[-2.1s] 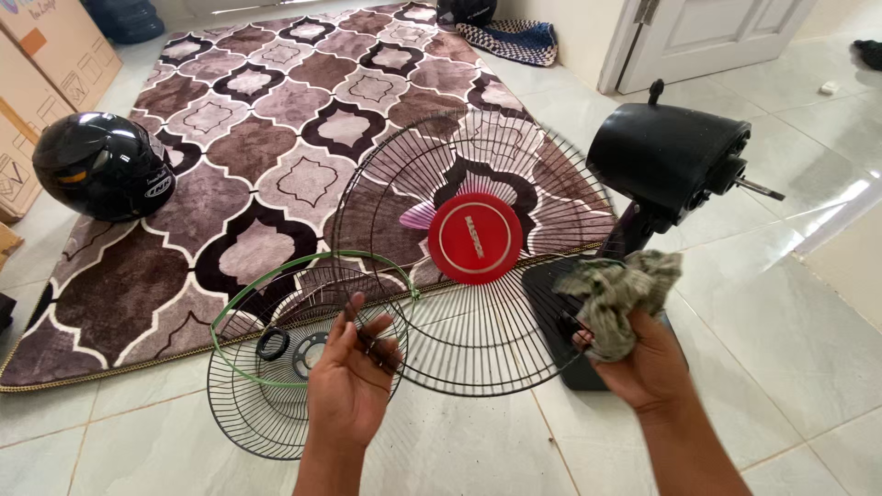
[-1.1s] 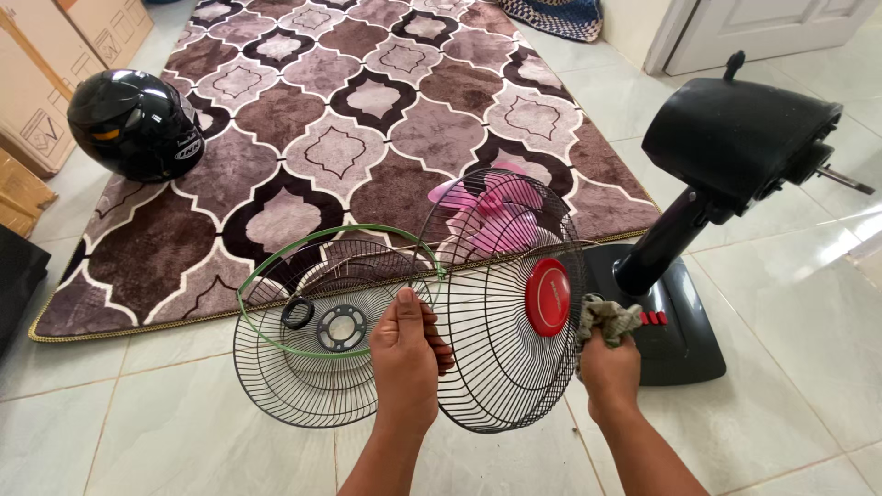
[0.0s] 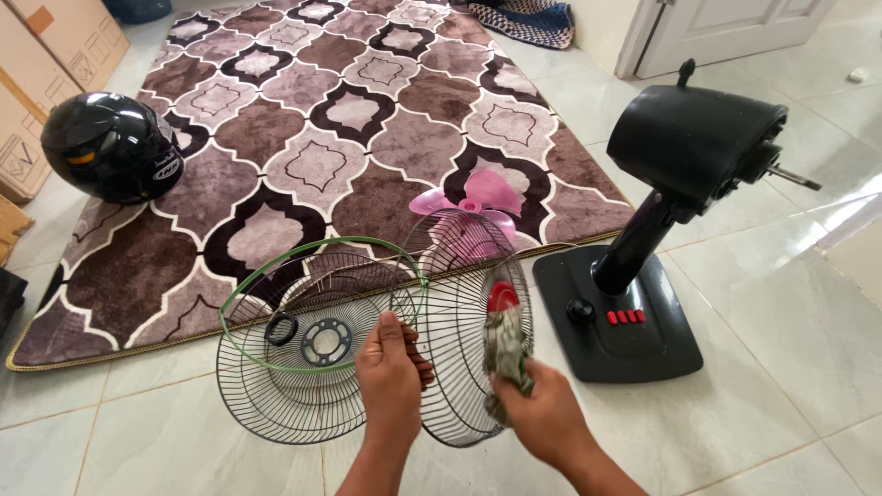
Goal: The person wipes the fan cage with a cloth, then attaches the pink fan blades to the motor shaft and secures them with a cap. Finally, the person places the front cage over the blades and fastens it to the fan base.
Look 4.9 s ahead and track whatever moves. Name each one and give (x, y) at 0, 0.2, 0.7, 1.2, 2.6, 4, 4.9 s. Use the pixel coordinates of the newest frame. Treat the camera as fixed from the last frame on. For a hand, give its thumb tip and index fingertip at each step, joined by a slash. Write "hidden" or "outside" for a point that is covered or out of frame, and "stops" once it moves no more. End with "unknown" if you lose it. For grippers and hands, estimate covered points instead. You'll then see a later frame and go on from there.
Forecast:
black wire fan cage with red center badge: (466, 324) (469, 330) (471, 331) (471, 319) (488, 281) (479, 307) (474, 347)
gray-green cloth: (506, 354) (504, 353) (509, 309) (491, 318) (432, 322) (445, 354) (452, 274)
left hand: (384, 314)/(412, 341) (392, 313)/(419, 337) (410, 316)/(439, 324) (420, 315)/(446, 308) (396, 320)/(444, 360) (420, 316)/(432, 285) (410, 325)/(421, 300)
right hand: (494, 375)/(493, 383) (489, 374)/(487, 386) (487, 337)/(493, 334) (484, 360)/(514, 311) (453, 333)/(453, 296) (459, 361)/(459, 346) (453, 285)/(471, 270)

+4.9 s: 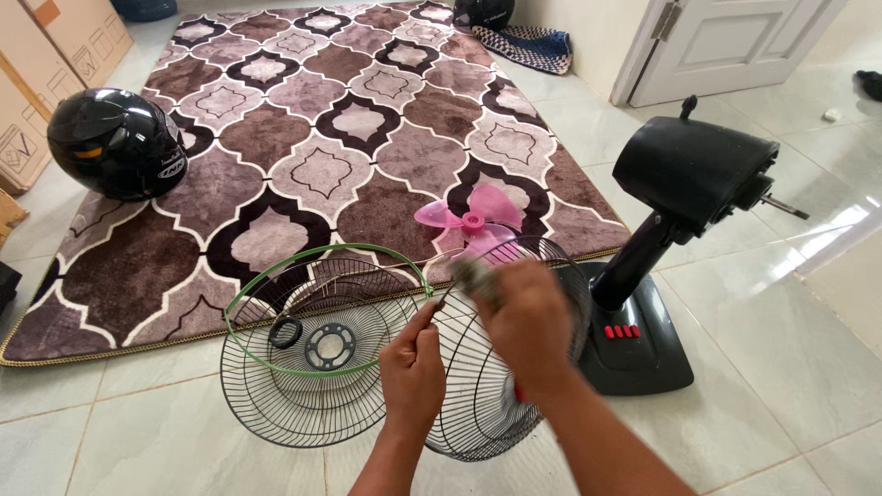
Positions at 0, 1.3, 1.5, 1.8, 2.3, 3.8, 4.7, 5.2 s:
black wire fan cage with red center badge: (491, 351) (508, 360) (497, 353) (508, 328) (511, 342) (486, 338) (528, 362) (507, 337)
gray-green cloth: (475, 280) (589, 309) (542, 310) (490, 345) (598, 270) (496, 290) (592, 290) (582, 271)
left hand: (429, 328)/(439, 304) (430, 329)/(437, 309) (423, 327)/(427, 307) (425, 331)/(427, 308) (435, 339)/(442, 310) (420, 342)/(424, 312) (466, 327)/(476, 325) (460, 330)/(472, 332)
right hand: (476, 290)/(494, 276) (586, 313)/(597, 313) (524, 337)/(534, 331) (461, 367)/(475, 346) (589, 263)/(598, 268) (498, 334)/(498, 303) (606, 302)/(616, 290) (557, 311)/(564, 287)

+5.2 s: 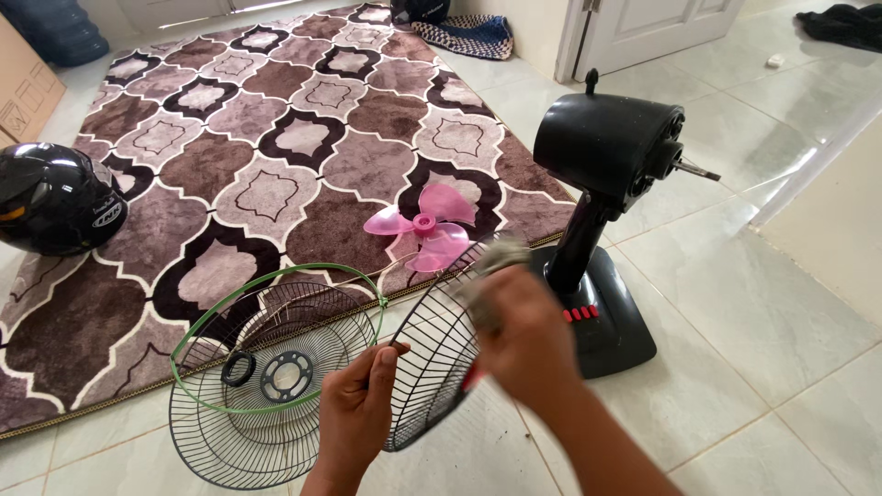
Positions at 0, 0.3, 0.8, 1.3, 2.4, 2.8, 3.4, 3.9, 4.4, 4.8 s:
black wire fan cage with red center badge: (441, 347) (454, 362) (456, 380) (435, 356) (465, 361) (473, 349) (478, 357) (478, 381) (476, 382) (471, 380)
gray-green cloth: (493, 271) (499, 275) (505, 272) (455, 300) (582, 278) (409, 312) (597, 265) (483, 304) (558, 316) (572, 323)
left hand: (388, 350)/(406, 348) (406, 363)/(387, 407) (393, 362)/(405, 362) (394, 354)/(412, 332) (375, 331)/(366, 389) (376, 333)/(378, 389) (369, 333)/(367, 385) (368, 337)/(361, 393) (355, 335)/(352, 393) (340, 342)/(341, 403)
right hand: (476, 316)/(476, 291) (510, 290)/(510, 269) (497, 307)/(512, 276) (463, 345)/(452, 319) (574, 273)/(576, 279) (437, 352)/(428, 330) (591, 250)/(593, 252) (467, 301)/(460, 297) (566, 303)/(538, 293) (585, 311)/(569, 295)

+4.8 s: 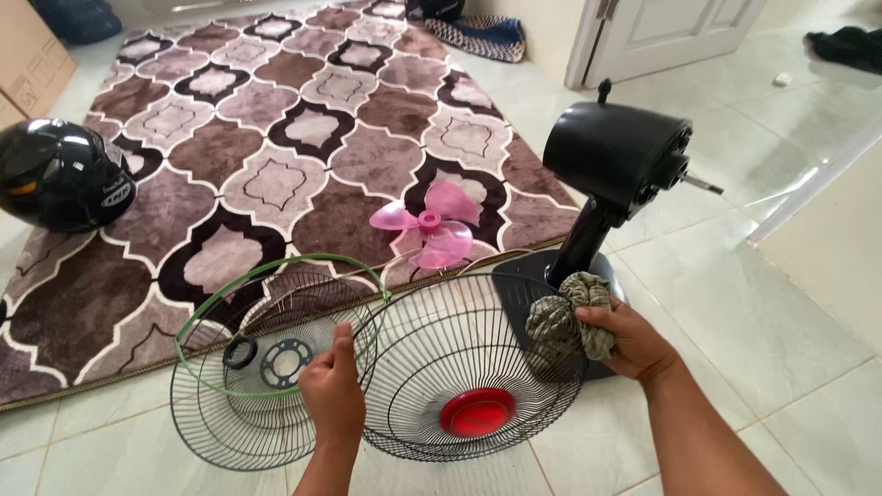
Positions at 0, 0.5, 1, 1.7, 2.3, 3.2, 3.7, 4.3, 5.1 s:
black wire fan cage with red center badge: (469, 369) (451, 351) (438, 345) (446, 330) (446, 336) (451, 357) (457, 345) (443, 389) (453, 388)
gray-green cloth: (569, 320) (526, 247) (454, 289) (503, 283) (513, 276) (528, 269) (533, 293) (506, 305) (535, 292)
left hand: (343, 326)/(340, 386) (333, 334)/(339, 389) (337, 334)/(349, 389) (342, 332)/(356, 386) (341, 332)/(353, 389) (335, 345)/(344, 394) (347, 329)/(355, 370) (439, 289)/(423, 304) (372, 308)/(377, 331)
right hand: (582, 308)/(567, 292) (521, 275)/(532, 257) (470, 334)/(457, 302) (459, 332)/(462, 303) (494, 318)/(495, 288) (508, 284)/(513, 261) (506, 305)/(524, 269) (476, 341)/(475, 310) (495, 308)/(513, 292)

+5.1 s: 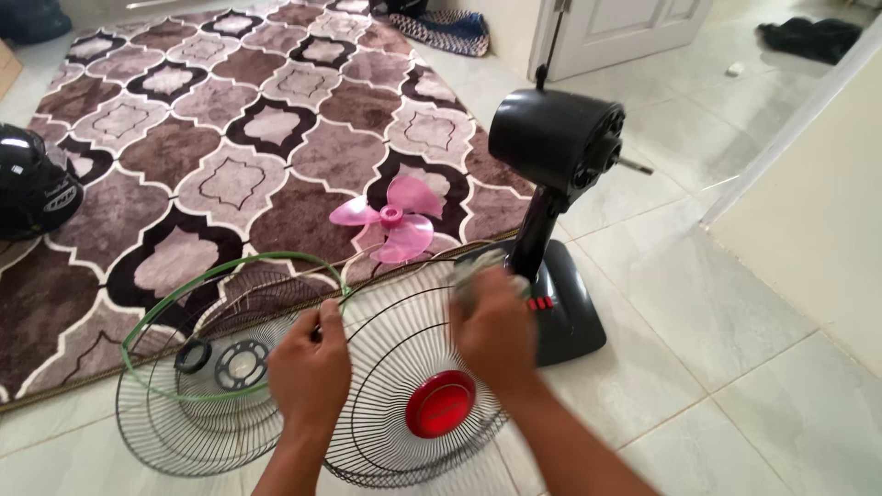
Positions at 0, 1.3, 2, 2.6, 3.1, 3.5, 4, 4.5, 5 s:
black wire fan cage with red center badge: (413, 379) (369, 309) (345, 289) (383, 305) (343, 310) (453, 361) (591, 377) (671, 357) (657, 353)
gray-green cloth: (482, 278) (412, 323) (543, 339) (646, 395) stops
left hand: (329, 303)/(337, 327) (290, 322)/(311, 366) (227, 314)/(268, 352) (248, 315)/(274, 347) (207, 335)/(239, 358) (319, 347)/(337, 371) (481, 363)/(492, 376) (597, 336)/(567, 322) (591, 334)/(563, 327)
right hand: (452, 299)/(470, 283) (422, 315)/(421, 319) (542, 354)/(555, 344) (549, 307)/(574, 317) (502, 330)/(519, 299) (552, 316)/(548, 335) (687, 346)/(696, 365) (762, 357)/(764, 376) (743, 358)/(731, 375)

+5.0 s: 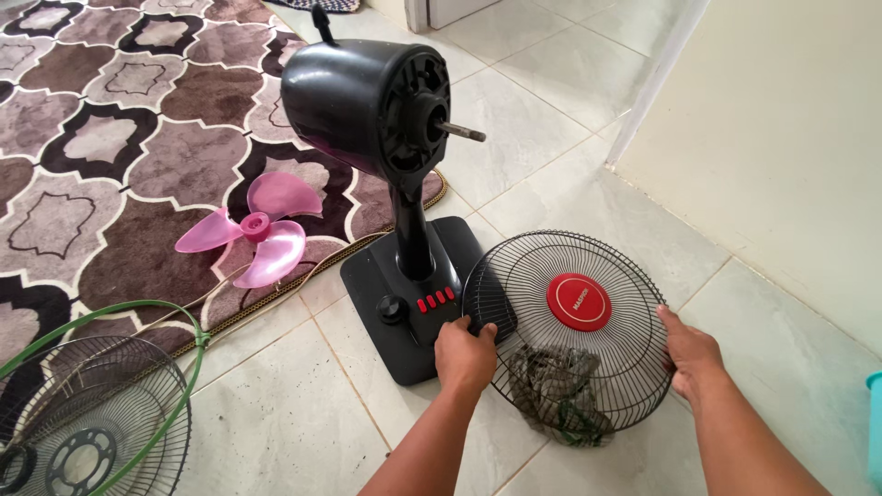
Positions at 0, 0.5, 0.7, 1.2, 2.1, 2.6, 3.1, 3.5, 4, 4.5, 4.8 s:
black fan base with motor: (411, 227) (411, 227) (411, 227) (388, 244) (392, 293) stops
pink fan blades: (255, 227) (255, 227) (255, 227) (255, 227) (255, 227) (255, 227) (244, 250) (268, 299) (301, 349) (186, 437) (121, 462)
left hand: (492, 324)/(466, 319) (448, 284)/(410, 267) (402, 213)/(361, 180) (393, 236)/(378, 222) (271, 314)/(273, 320) (278, 274)/(293, 281) (222, 285)/(222, 284) (242, 312)/(255, 314) (132, 374)/(159, 358) outside outside
right hand: (661, 308)/(655, 325) (579, 254)/(614, 233) (439, 228)/(452, 180) (379, 244)/(396, 223) (350, 364)/(379, 374) (306, 353)/(333, 358) (321, 348)/(349, 344) (291, 351)/(284, 325) (454, 288)/(437, 284) (612, 389)/(377, 378) (428, 373)/(399, 299)

